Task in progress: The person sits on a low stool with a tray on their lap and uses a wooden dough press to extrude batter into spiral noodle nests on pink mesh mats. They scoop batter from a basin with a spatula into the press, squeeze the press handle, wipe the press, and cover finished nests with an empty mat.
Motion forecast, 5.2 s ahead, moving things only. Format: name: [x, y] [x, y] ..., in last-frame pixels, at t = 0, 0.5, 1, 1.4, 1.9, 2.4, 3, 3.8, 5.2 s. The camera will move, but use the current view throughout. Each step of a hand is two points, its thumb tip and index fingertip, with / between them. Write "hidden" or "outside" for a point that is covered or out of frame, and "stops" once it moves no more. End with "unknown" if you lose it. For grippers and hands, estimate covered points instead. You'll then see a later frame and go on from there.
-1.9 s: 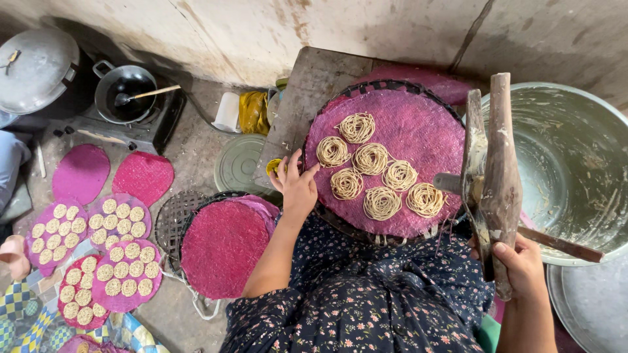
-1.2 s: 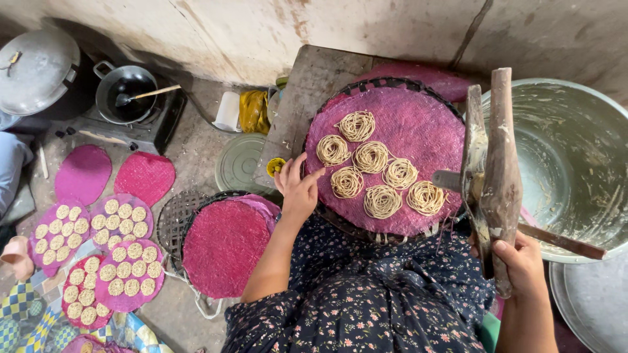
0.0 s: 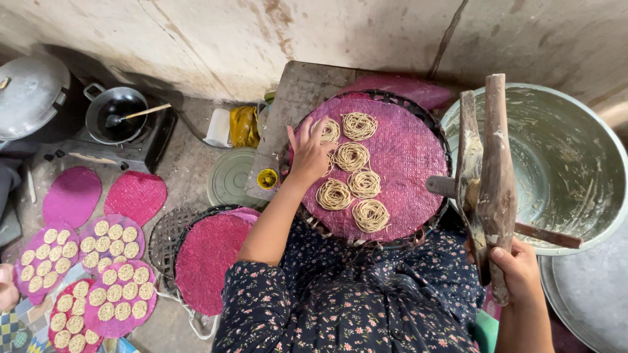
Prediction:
wooden press plunger with white peg: [498, 188] [495, 191] [493, 194] [448, 182] [438, 184] [446, 195] [444, 203] [458, 187] [248, 217]
wooden press base with metal barrel: [467, 186] [465, 188] [463, 190] [423, 191] [423, 196] [426, 205] [424, 211] [438, 195] [268, 219]
left hand: [327, 151]/[334, 151] [326, 147]/[334, 148] [321, 144]/[335, 141] [357, 69]/[412, 62] [360, 92]/[393, 80] [368, 90]/[395, 75] [364, 97]/[401, 84] [416, 179]/[417, 185] [271, 198]/[279, 194]
right hand: [497, 251]/[479, 239] [494, 251]/[478, 242] [495, 253]/[478, 244] [482, 245]/[446, 241] [472, 217]/[463, 235] [486, 239]/[479, 229] [483, 248]/[479, 228] [484, 238]/[480, 218] [409, 247]/[407, 247]

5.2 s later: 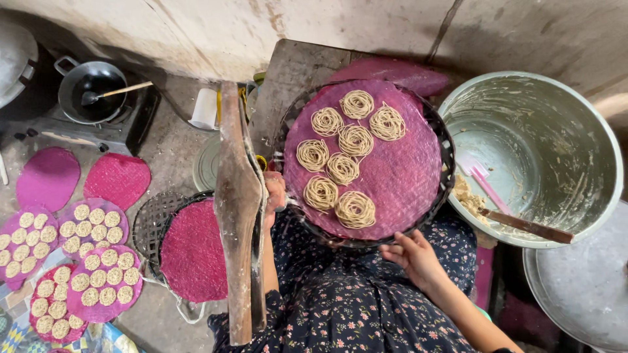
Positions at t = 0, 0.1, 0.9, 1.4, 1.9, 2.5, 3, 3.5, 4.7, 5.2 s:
wooden press plunger with white peg: [237, 204] [248, 199] [519, 218] [543, 206] [457, 187] [457, 184] [466, 191] [449, 210] [461, 199] [462, 190]
wooden press base with metal barrel: [258, 206] [268, 199] [472, 207] [409, 182] [352, 169] [366, 162] [377, 156] [448, 171] [467, 152] [464, 143]
brown wooden spatula: [525, 226] [525, 226] hidden hidden [494, 238] [478, 230] [514, 244] [615, 195] outside outside
left hand: [262, 184]/[270, 181] [271, 182]/[278, 179] [459, 208]/[450, 207] [433, 197]/[451, 169] [388, 181]/[390, 156] [397, 177]/[399, 151] [409, 175]/[411, 149] [446, 186]/[453, 165] [463, 156]/[456, 147] [457, 151]/[452, 144]
right hand: [400, 235]/[398, 235] [389, 244]/[385, 245] [501, 221]/[521, 190] [623, 240]/outside [498, 236]/[495, 240] [481, 229]/[479, 225] [505, 245]/[510, 241] [626, 215]/outside [570, 164]/[572, 142] outside

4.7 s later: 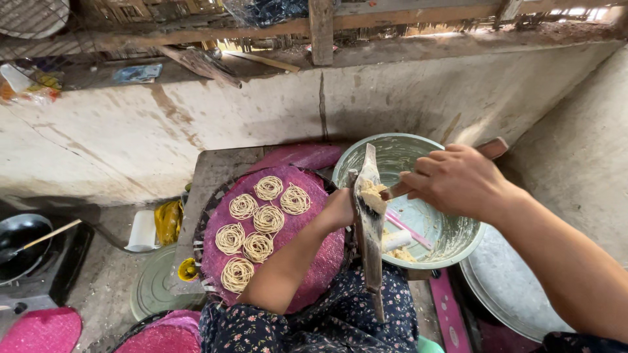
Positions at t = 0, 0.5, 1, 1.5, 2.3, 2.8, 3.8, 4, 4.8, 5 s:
wooden press plunger with white peg: [381, 245] [380, 237] [372, 230] [383, 229] [382, 230] [332, 217] [352, 217] [329, 221] [254, 222] [258, 224]
wooden press base with metal barrel: [369, 204] [365, 197] [344, 181] [357, 182] [362, 183] [262, 179] [298, 226] [305, 229] [236, 248] [237, 248]
brown wooden spatula: [437, 174] [462, 165] [456, 168] [434, 199] [426, 213] [432, 243] [400, 248] stops
left hand: [366, 208]/[360, 202] [362, 205]/[357, 201] [357, 185]/[357, 181] [365, 188]/[358, 178] [362, 187]/[354, 179] [288, 191]/[294, 166] [312, 243]/[301, 199] [315, 241]/[306, 211] [266, 232]/[248, 212] [256, 232]/[250, 213]
right hand: [413, 192]/[407, 176] [440, 179]/[440, 162] [463, 179]/[473, 160] [438, 208]/[450, 194] [420, 218]/[429, 207] [415, 240]/[423, 238] [343, 258]/[358, 192] [330, 269]/[334, 213] outside outside

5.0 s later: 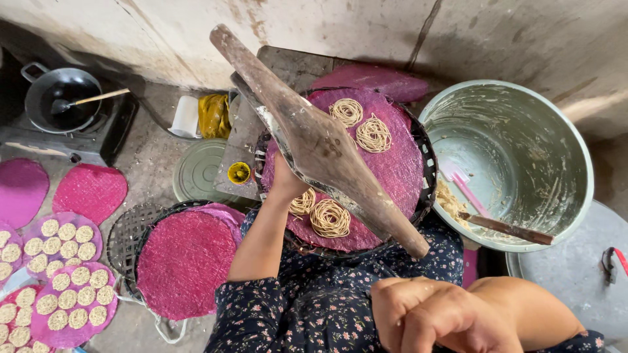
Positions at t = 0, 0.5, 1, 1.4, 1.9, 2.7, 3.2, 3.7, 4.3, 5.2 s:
wooden press plunger with white peg: [322, 147] [337, 151] [429, 168] [450, 161] [420, 169] [392, 172] [417, 182] [432, 161] [432, 196] [429, 207]
wooden press base with metal barrel: [294, 167] [311, 168] [371, 188] [400, 186] [389, 179] [359, 175] [385, 183] [398, 156] [402, 205] [398, 208]
left hand: [319, 156]/[314, 132] [341, 177]/[328, 149] [305, 141]/[368, 53] [370, 120]/[382, 40] [303, 81]/[330, 82] [264, 79]/[294, 86] [375, 126]/[394, 134] [375, 173]/[364, 179] [315, 79]/[372, 66] [317, 96]/[364, 80]
right hand: outside [474, 329]/[467, 311] [482, 261]/[409, 227] [509, 225]/[432, 210] [473, 220]/[451, 212] [447, 237]/[427, 211] [461, 250]/[447, 221] [457, 232]/[448, 212] [481, 249]/[449, 235] [477, 267]/[466, 242]

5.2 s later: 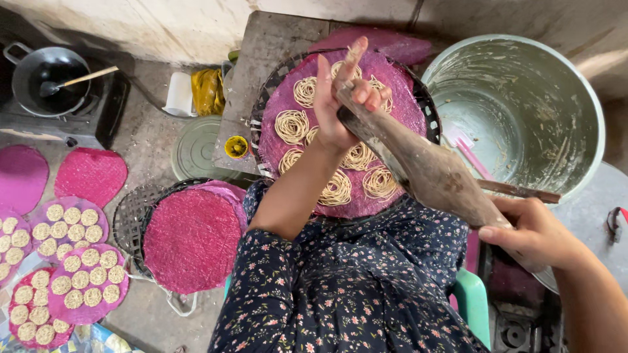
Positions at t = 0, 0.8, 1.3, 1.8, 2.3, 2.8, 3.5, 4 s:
wooden press plunger with white peg: [435, 175] [428, 186] [441, 167] [447, 127] [434, 123] [424, 112] [435, 144] [462, 124]
wooden press base with metal barrel: [402, 176] [396, 183] [410, 158] [418, 137] [412, 132] [406, 125] [409, 150] [435, 127]
left hand: [313, 58]/[364, 39] [398, 141]/[402, 144] [387, 167]/[377, 177] outside [346, 16]/outside [317, 2]/outside [405, 86]/[423, 106] [405, 126]/[400, 115]
right hand: [484, 234]/[473, 209] [468, 249]/[452, 221] [468, 233]/[465, 215] [485, 174]/[457, 192] [471, 157]/[462, 167] [465, 159]/[464, 138] [470, 189]/[460, 183] [487, 179]/[475, 173]

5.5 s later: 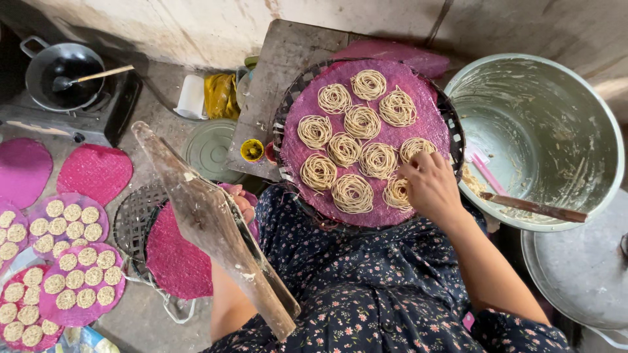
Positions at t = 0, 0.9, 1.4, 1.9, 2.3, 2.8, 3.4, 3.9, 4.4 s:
wooden press plunger with white peg: [211, 226] [376, 163] [450, 179] [577, 181] [488, 157] [482, 156] [476, 161] [488, 164] [472, 164]
wooden press base with metal barrel: [238, 224] [358, 170] [421, 190] [422, 162] [382, 118] [385, 117] [377, 123] [388, 126] [371, 123]
brown wooden spatula: [532, 207] [532, 207] [532, 207] [532, 207] [492, 214] [482, 206] [495, 207] [506, 208] [471, 213]
left hand: [209, 212]/[219, 194] [371, 187]/[355, 176] [414, 187]/[404, 183] [441, 181]/[457, 156] [407, 141]/[416, 109] [415, 140]/[421, 102] [412, 144]/[406, 101] [420, 148]/[419, 106] [400, 128]/[403, 105]
right hand: [412, 177]/[400, 173] [462, 172]/[473, 132] [436, 199]/[450, 165] outside [479, 207]/[480, 207] [470, 194]/[472, 197] [436, 189]/[441, 193] [485, 209]/[495, 212] [442, 195]/[449, 201]

